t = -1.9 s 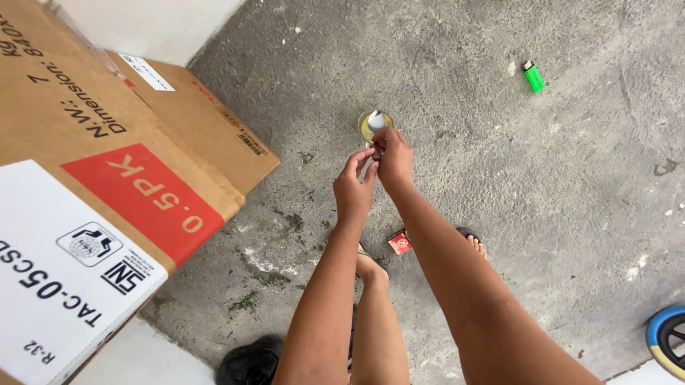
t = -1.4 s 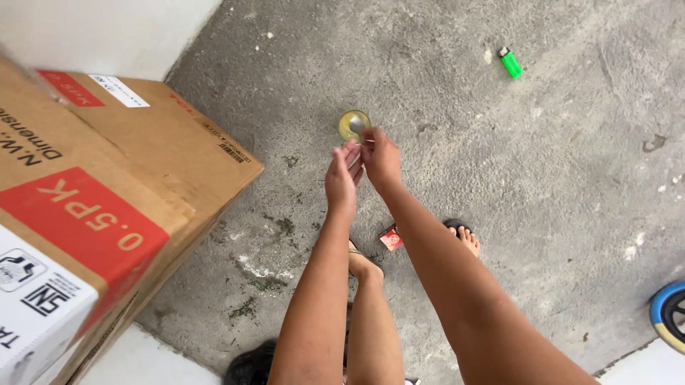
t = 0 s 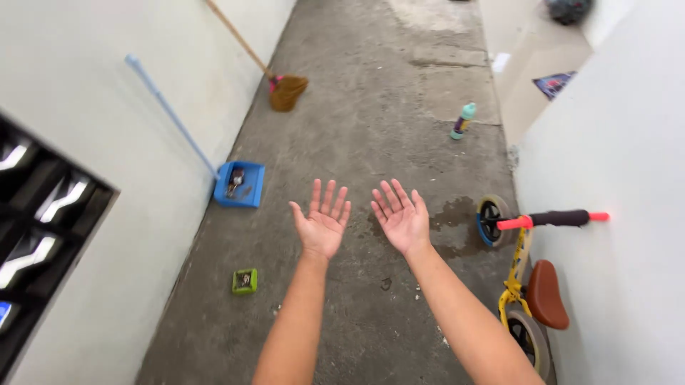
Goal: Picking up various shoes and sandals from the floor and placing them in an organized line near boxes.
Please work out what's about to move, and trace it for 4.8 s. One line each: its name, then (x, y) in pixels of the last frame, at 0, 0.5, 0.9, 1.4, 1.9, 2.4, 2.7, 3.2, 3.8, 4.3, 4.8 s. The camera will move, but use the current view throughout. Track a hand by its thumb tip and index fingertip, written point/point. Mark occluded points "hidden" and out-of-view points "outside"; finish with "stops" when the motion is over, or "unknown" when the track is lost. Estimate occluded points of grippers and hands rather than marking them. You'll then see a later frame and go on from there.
left hand: (287, 201)/(318, 180) (304, 89)/(329, 76) (350, 28)/(366, 22) outside outside outside outside outside outside outside outside
right hand: (414, 190)/(392, 179) (425, 94)/(410, 84) (443, 54)/(435, 47) outside outside outside outside outside outside outside outside

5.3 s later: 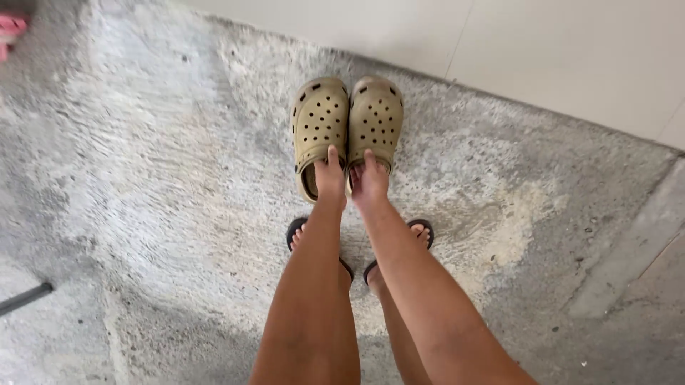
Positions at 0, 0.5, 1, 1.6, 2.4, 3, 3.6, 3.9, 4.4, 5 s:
tan clog (left shoe): (320, 135) outside hidden hidden outside outside outside outside outside outside
tan clog (right shoe): (375, 128) outside hidden hidden outside outside outside outside outside outside
left hand: (328, 149)/(327, 154) (506, 146)/(442, 90) unknown
right hand: (368, 151)/(365, 152) (583, 164)/(570, 135) unknown

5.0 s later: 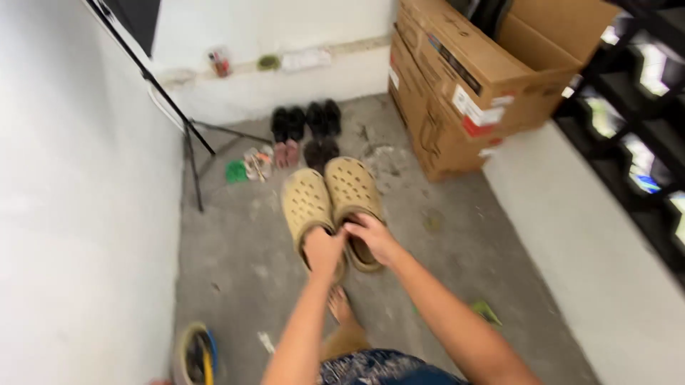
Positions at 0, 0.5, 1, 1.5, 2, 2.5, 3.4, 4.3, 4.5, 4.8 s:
tan clog (left shoe): (309, 219) (343, 109) (368, 76) (356, 78) (353, 114) (354, 124) stops
tan clog (right shoe): (356, 209) (380, 103) (399, 62) (382, 63) (371, 106) (370, 111) (365, 107) hidden hidden hidden
left hand: (348, 241)/(327, 249) (365, 119)/(358, 122) (365, 71)/(374, 82) (353, 72)/(358, 87) (353, 114)/(357, 122) (355, 124)/(360, 134) (352, 117)/(355, 124) outside outside outside
right hand: (348, 225)/(342, 214) (369, 110)/(370, 108) (391, 61)/(391, 67) (375, 64)/(376, 69) (371, 111)/(372, 113) (370, 119)/(370, 121) (364, 113)/(364, 118) outside outside outside

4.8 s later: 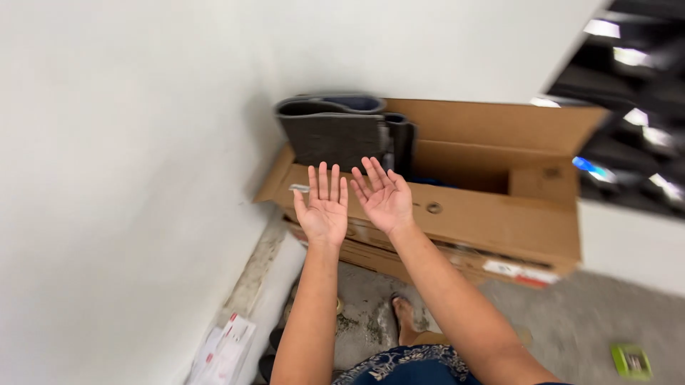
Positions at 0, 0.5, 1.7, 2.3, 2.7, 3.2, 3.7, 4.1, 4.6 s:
left hand: (295, 185)/(313, 162) (514, 203)/(547, 197) unknown
right hand: (389, 168)/(373, 154) (630, 263)/(618, 235) unknown

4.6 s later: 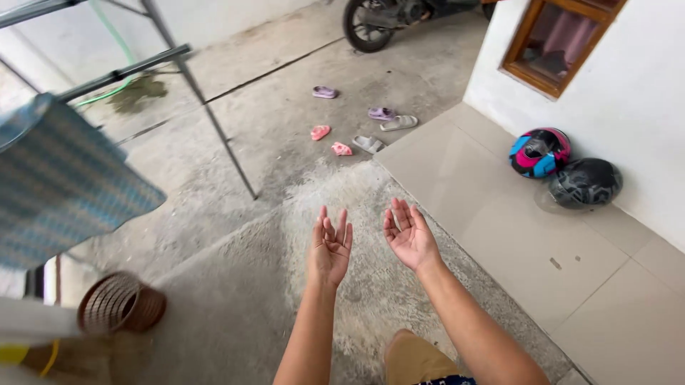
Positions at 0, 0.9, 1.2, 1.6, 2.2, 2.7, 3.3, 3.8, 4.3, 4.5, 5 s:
light gray slide sandal (right shoe): (368, 144) (368, 144) (368, 144) (368, 144) (368, 144) (368, 144) (368, 144) (368, 144) (368, 144) (368, 144) (381, 137)
left hand: (320, 221)/(322, 208) (314, 69)/(319, 68) (296, 45)/(302, 42) (322, 21)/(330, 18) outside outside (398, 33)/(403, 42) (387, 77)/(391, 86) (386, 120)/(387, 128) (389, 124)/(390, 130) (403, 122)/(401, 126)
right hand: (411, 209)/(403, 204) (350, 65)/(349, 67) (338, 48)/(339, 48) (358, 32)/(359, 31) outside (422, 7)/(423, 4) (399, 54)/(402, 55) (383, 99)/(387, 101) (372, 143)/(370, 147) (372, 148)/(366, 149) (381, 146)/(379, 144)

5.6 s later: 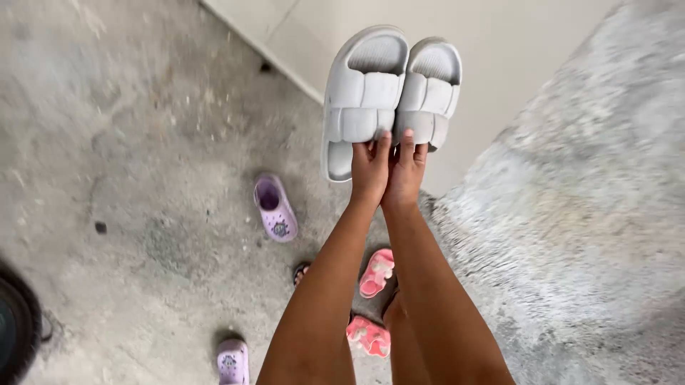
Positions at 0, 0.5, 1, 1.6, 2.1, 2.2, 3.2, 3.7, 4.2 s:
left hand: (386, 134)/(373, 122) outside unknown

